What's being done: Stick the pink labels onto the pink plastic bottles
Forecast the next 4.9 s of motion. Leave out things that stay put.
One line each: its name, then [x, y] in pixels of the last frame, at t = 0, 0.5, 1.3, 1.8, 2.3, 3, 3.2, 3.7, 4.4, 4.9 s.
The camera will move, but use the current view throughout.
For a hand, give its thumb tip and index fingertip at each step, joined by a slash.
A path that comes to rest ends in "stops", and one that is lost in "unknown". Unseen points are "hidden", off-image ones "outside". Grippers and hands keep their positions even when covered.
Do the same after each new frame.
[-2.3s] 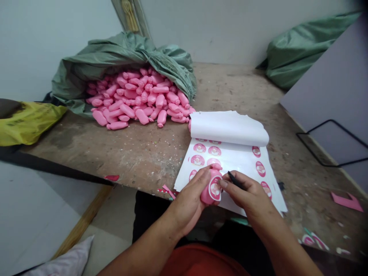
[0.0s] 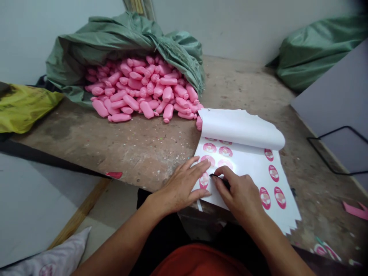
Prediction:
pink plastic bottle: [168, 113] [168, 113] [168, 113] [176, 126] [187, 144] [229, 206] [229, 206] [229, 208] [232, 208] [236, 218]
pink oval label: [204, 180] [204, 180] [215, 179] [233, 204] [249, 208] [247, 221] [245, 221] [243, 219] [244, 220] [251, 233]
black tweezers: [221, 179] [219, 178] [239, 182] hidden hidden [261, 213] [260, 213] [261, 213] [265, 212] [279, 221]
left hand: [210, 196]/[214, 163] [207, 201]/[212, 162] [196, 177]/[210, 162] unknown
right hand: [216, 177]/[215, 177] [214, 176]/[214, 176] [221, 177]/[229, 189] [244, 198]/[253, 209] [281, 235]/[273, 224] [256, 214]/[248, 202] [253, 211]/[247, 204] [254, 210]/[249, 206] [260, 210]/[254, 205] [260, 224]/[260, 206]

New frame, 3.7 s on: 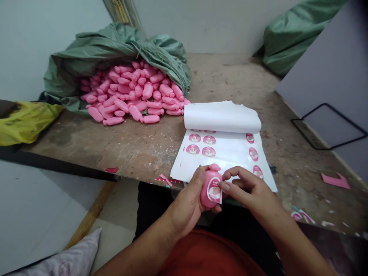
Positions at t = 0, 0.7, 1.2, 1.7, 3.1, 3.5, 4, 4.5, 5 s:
pink plastic bottle: [210, 187] [213, 187] [216, 196] [210, 223] hidden hidden hidden hidden hidden
pink plastic bottle: [150, 119] [150, 119] [150, 119] [150, 119] [150, 119] [150, 119] [150, 119] [176, 142] [222, 183]
pink oval label: [214, 190] [215, 191] [219, 201] hidden hidden hidden hidden hidden hidden
pink oval label: [244, 175] [244, 175] [244, 175] [244, 175] [244, 175] [244, 176] [241, 182] [238, 190] [233, 202]
black tweezers: [230, 184] [235, 184] [241, 187] [242, 184] [261, 176] [258, 175] hidden hidden hidden
left hand: [201, 167]/[218, 168] [223, 195]/[222, 173] [231, 229]/[224, 176] [215, 235]/[223, 217] [243, 184]/[247, 177] [238, 181]/[245, 168] [227, 172]/[229, 153] [158, 116]/[155, 111] [232, 182]/[226, 170]
right hand: [222, 181]/[223, 181] [229, 182]/[227, 180] [225, 191]/[229, 179] [229, 189]/[236, 185] [253, 171]/[253, 172] [249, 170]/[255, 173] unknown

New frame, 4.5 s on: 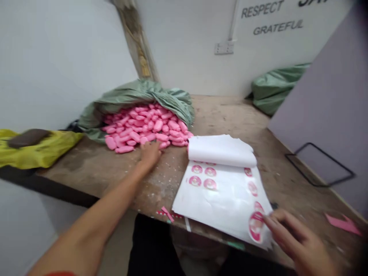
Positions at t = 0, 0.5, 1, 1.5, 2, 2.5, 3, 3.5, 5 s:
pink plastic bottle: [181, 172] [226, 220] [226, 219] [226, 220] [226, 218] [227, 221] [219, 274] hidden hidden
pink oval label: [241, 229] [235, 242] [232, 228] [231, 226] [231, 227] [230, 226] outside hidden hidden
black tweezers: hidden hidden [246, 221] [245, 220] [245, 219] [249, 225] [280, 214] [274, 197] [267, 186]
left hand: [167, 149]/[164, 144] [233, 219]/[227, 206] [217, 200]/[231, 200] [215, 201]/[231, 199] [233, 218]/[230, 198] [242, 249]/[231, 199] outside/[231, 251] [239, 260]/[242, 258] [247, 203]/[249, 193]

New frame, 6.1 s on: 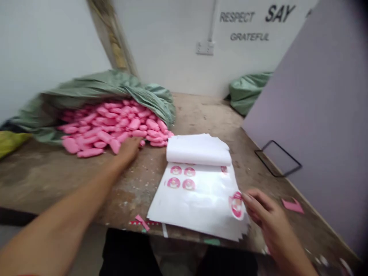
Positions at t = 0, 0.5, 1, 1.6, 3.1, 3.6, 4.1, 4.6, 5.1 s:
pink plastic bottle: [161, 171] [194, 214] [203, 222] [203, 221] [191, 215] hidden hidden hidden hidden
pink plastic bottle: [115, 146] [115, 146] [115, 146] [115, 146] [115, 146] [115, 146] [135, 155] [159, 166] [218, 177]
pink oval label: [236, 205] [211, 225] [207, 231] [206, 228] [192, 219] hidden hidden hidden hidden
black tweezers: hidden [226, 213] [219, 218] [218, 218] [224, 209] [226, 204] [229, 200] [233, 175] [237, 168]
left hand: [149, 142]/[148, 140] [197, 208]/[199, 194] [191, 198]/[209, 202] [196, 203]/[209, 201] [190, 208]/[196, 200] unknown
right hand: [244, 196]/[244, 204] [215, 212]/[216, 219] [212, 218]/[214, 214] [211, 217]/[213, 213] [221, 213]/[220, 211] unknown

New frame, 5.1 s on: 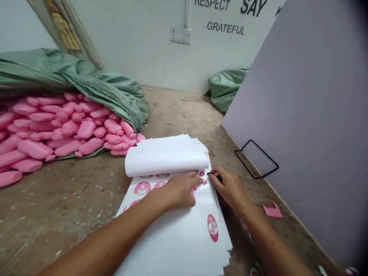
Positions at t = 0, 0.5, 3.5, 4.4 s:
pink plastic bottle: [195, 189] [195, 188] outside outside
pink oval label: [204, 178] [203, 178] outside outside
black tweezers: [216, 176] [213, 176] hidden outside
left hand: [191, 197]/[203, 185] [191, 199]/[205, 184] outside [145, 254]/[176, 247]

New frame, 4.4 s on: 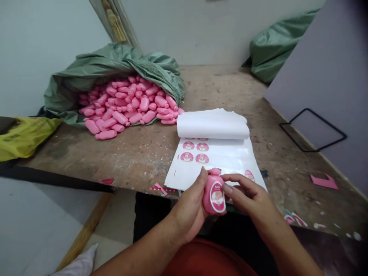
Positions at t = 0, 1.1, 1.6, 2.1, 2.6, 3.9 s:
pink plastic bottle: [213, 192] [213, 198] [214, 232] hidden hidden hidden
black tweezers: [231, 188] [238, 189] [259, 171] [270, 178] [266, 176] [265, 175]
left hand: [202, 168]/[222, 171] [233, 228]/[222, 179] [208, 238]/[227, 227] [237, 211]/[242, 214] [247, 190]/[254, 178] [246, 189]/[254, 176]
right hand: [222, 185]/[219, 181] [223, 192]/[227, 186] [260, 174]/[254, 172] [262, 175]/[257, 170] [259, 174]/[255, 172] [259, 172]/[254, 170]

